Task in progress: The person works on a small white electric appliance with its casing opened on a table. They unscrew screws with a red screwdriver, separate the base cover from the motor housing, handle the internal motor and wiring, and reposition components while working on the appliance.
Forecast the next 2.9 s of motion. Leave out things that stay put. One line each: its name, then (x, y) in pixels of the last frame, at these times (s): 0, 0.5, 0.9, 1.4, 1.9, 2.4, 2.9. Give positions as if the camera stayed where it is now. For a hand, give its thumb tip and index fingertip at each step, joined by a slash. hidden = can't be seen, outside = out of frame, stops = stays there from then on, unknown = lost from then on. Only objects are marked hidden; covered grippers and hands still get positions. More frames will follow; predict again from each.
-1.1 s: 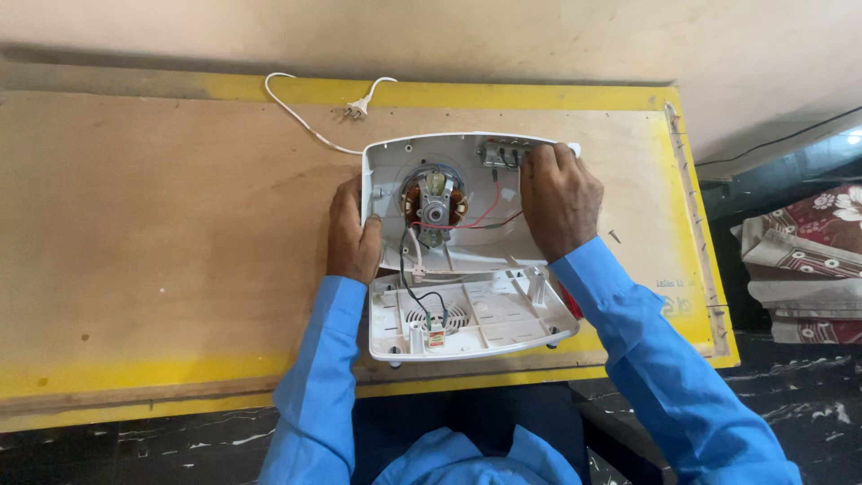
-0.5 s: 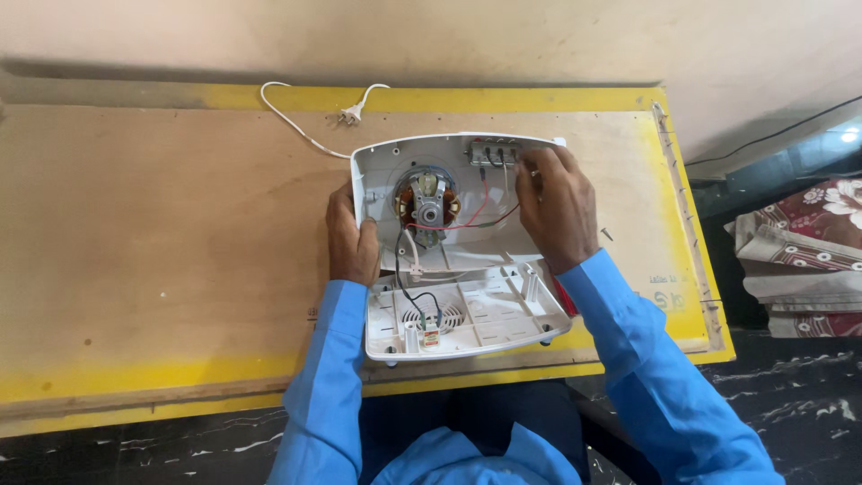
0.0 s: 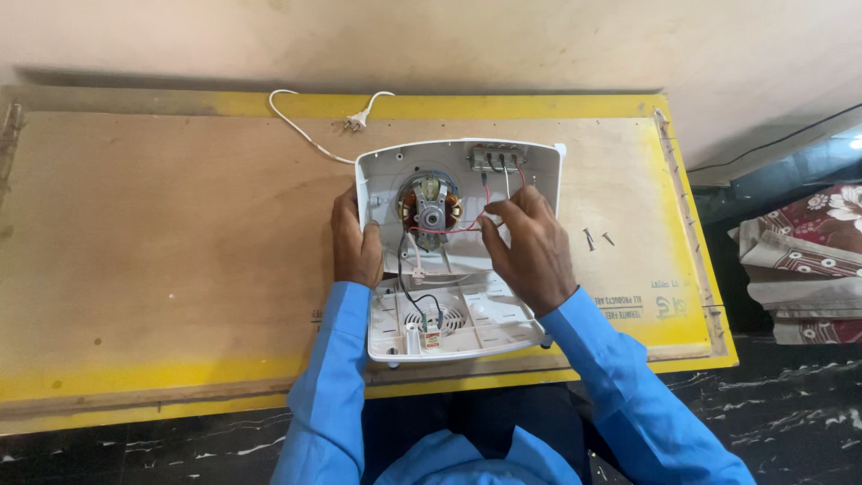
right hand: (484, 222)/(491, 213) (483, 252)/(489, 214) (484, 243)/(489, 231) (452, 212)/(453, 196) (452, 207)/(460, 202) (461, 207)/(459, 197) (462, 186)/(447, 163)

